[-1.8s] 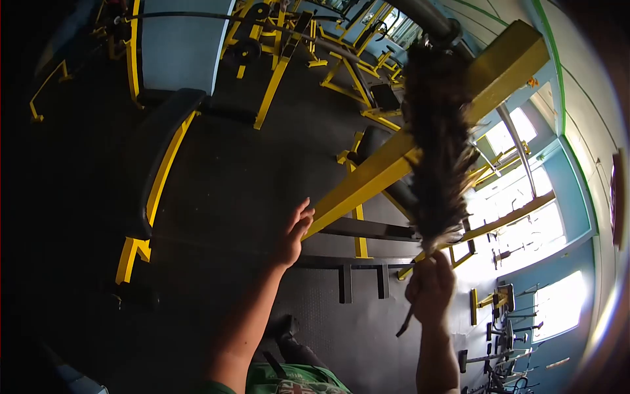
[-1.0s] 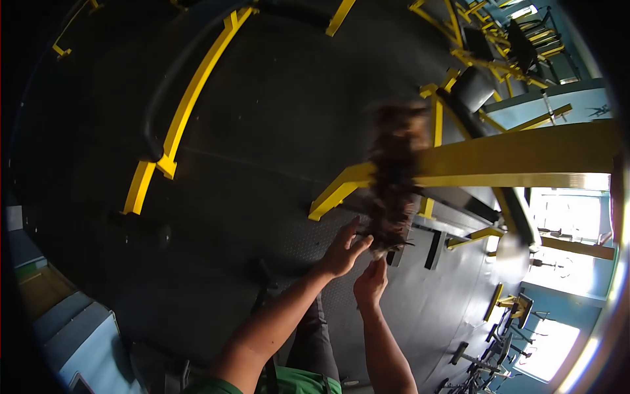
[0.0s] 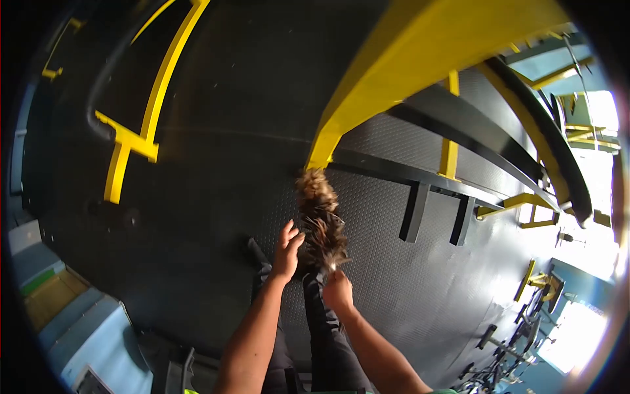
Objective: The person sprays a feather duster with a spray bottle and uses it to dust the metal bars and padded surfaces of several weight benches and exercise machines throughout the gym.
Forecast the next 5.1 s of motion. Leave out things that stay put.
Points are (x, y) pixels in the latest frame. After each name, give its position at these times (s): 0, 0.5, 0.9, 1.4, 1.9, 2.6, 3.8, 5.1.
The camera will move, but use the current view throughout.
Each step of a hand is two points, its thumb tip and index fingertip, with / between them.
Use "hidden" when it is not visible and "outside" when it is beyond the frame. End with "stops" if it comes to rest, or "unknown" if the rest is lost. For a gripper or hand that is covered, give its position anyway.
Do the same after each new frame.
brown feather duster: (322, 227) (347, 198) (359, 214) (495, 224) (500, 188) (544, 229) (559, 226) hidden
left hand: (301, 236)/(291, 222) (336, 226)/(319, 205) (337, 236)/(321, 216) (447, 228)/(417, 169) (511, 180)/(480, 121) (546, 218)/(531, 168) (505, 221)/(461, 181) (575, 224)/(562, 192)
right hand: (330, 276)/(330, 276) (331, 242)/(327, 243) (354, 266)/(350, 266) (483, 324)/(481, 322) (475, 287)/(469, 284) (523, 290)/(521, 289) (590, 229)/(587, 217) unknown

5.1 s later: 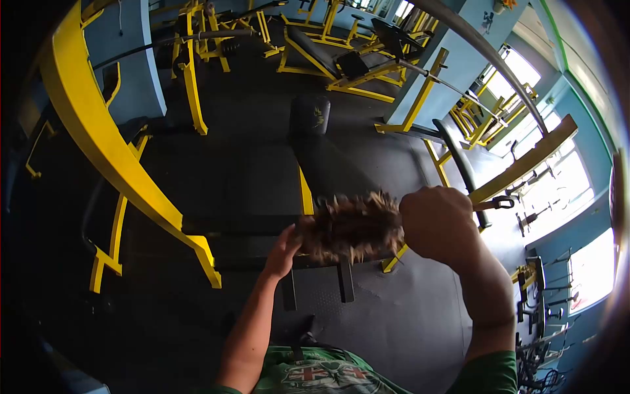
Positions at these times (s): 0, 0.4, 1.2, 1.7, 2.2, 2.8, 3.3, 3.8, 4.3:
brown feather duster: (359, 228) (396, 262) (380, 276) (401, 265) (409, 250) (406, 251) (445, 249) (469, 233) (431, 230)
left hand: (300, 240)/(293, 226) (318, 248)/(307, 235) (330, 285)/(313, 268) (371, 265)/(354, 253) (390, 252)/(373, 239) (411, 252)/(399, 236) (416, 246)/(410, 225) (433, 247)/(419, 232) (422, 254)/(399, 252)
right hand: (411, 223)/(410, 224) (445, 286)/(439, 282) (404, 305)/(401, 304) (416, 296)/(411, 295) (413, 290)/(410, 291) (417, 289)/(416, 287) (435, 284)/(433, 284) (480, 245)/(478, 247) (464, 223)/(463, 222)

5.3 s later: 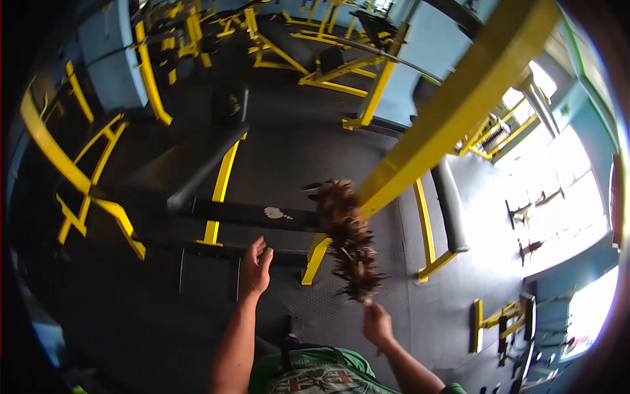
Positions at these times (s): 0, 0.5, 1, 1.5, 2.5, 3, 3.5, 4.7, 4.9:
brown feather duster: (350, 248) (357, 222) (450, 211) (381, 11) (349, 16) (565, 81) (514, 128) (515, 197) (457, 166)
left hand: (269, 252)/(261, 239) (301, 236)/(296, 221) (338, 236)/(335, 209) (318, 200)/(305, 160) (222, 162)/(236, 109) (452, 167)/(419, 102) (506, 189)/(482, 119) (531, 157)/(536, 110) (499, 173)/(498, 130)
right hand: (365, 308)/(365, 309) (347, 304)/(346, 302) (463, 306)/(463, 302) (420, 267)/(417, 245) (368, 172)/(367, 158) (547, 201)/(544, 191) (499, 228)/(494, 226) (483, 238)/(477, 236) (445, 254)/(437, 250)

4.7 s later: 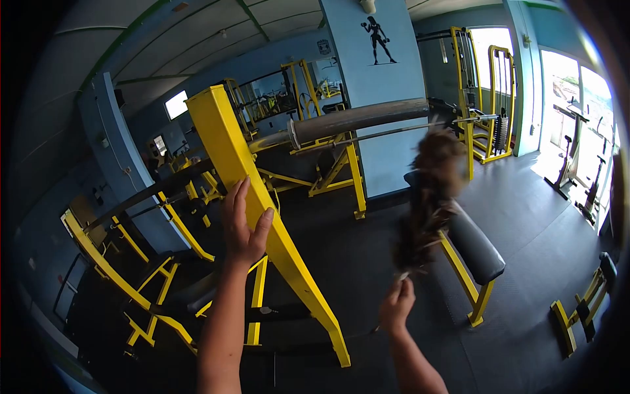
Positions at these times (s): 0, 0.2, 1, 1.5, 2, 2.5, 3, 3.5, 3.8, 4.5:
brown feather duster: (425, 215) (300, 240) (316, 298) (340, 336) (354, 361) (361, 375) (337, 308) (358, 335) (356, 338) (338, 344)
left hand: (270, 213)/(249, 182) (270, 239)/(253, 214) (314, 311)/(305, 298) (325, 328)/(321, 322) (339, 350)/(332, 343) (342, 366)/(335, 363) (314, 352)/(303, 345) (342, 366)/(337, 367) (348, 362)/(346, 365) (345, 384)/(341, 388)
right hand: (394, 280)/(390, 280) (320, 309)/(317, 308) (329, 349)/(329, 348) (335, 365)/(336, 365) (347, 377)/(345, 380) (365, 393)/outside (385, 315)/(379, 311) (393, 336)/(389, 333) (389, 338)/(385, 335) (361, 362)/(362, 363)

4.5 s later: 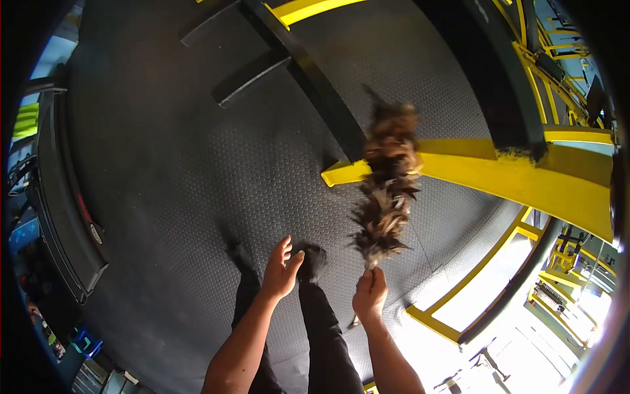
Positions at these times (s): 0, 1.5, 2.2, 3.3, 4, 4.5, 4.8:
brown feather duster: (386, 192) (318, 102) (184, 121) (217, 2) (144, 15) outside outside
left hand: (302, 256)/(289, 238) (230, 258)/(233, 244) (210, 259)/(215, 248) (156, 128)/(165, 132) (129, 90)/(140, 97) (121, 66)/(132, 73) (127, 59)/(136, 66)
right hand: (364, 269)/(362, 267) (384, 164)/(388, 159) (221, 107)/(231, 103) outside outside outside outside

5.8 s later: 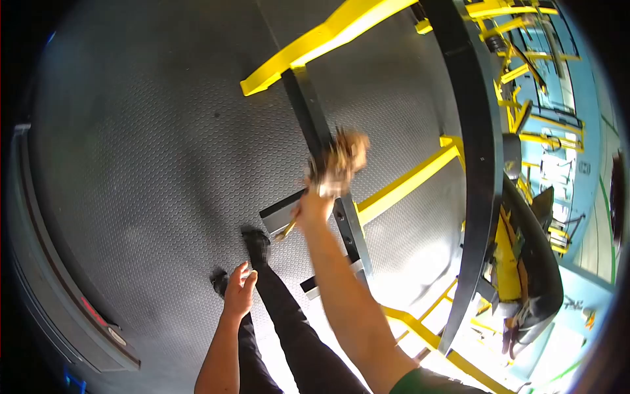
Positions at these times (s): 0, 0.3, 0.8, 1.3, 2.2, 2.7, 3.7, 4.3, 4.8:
brown feather duster: (335, 169) (341, 194) (343, 268) (360, 298) (321, 391) outside (433, 380) (468, 340) (497, 305)
left hand: (255, 276)/(246, 264) (249, 282)/(241, 268) (278, 316)/(269, 300) (316, 334)/(305, 321) (354, 383)/(343, 370) outside (438, 367)/(434, 360) (479, 340)/(474, 333) (487, 330)/(479, 326)
right hand: (308, 190)/(306, 185) (316, 240)/(315, 238) (322, 313)/(319, 310) (341, 337)/(338, 333) outside outside outside/(413, 393) (456, 358)/(454, 356) (493, 317)/(492, 315)

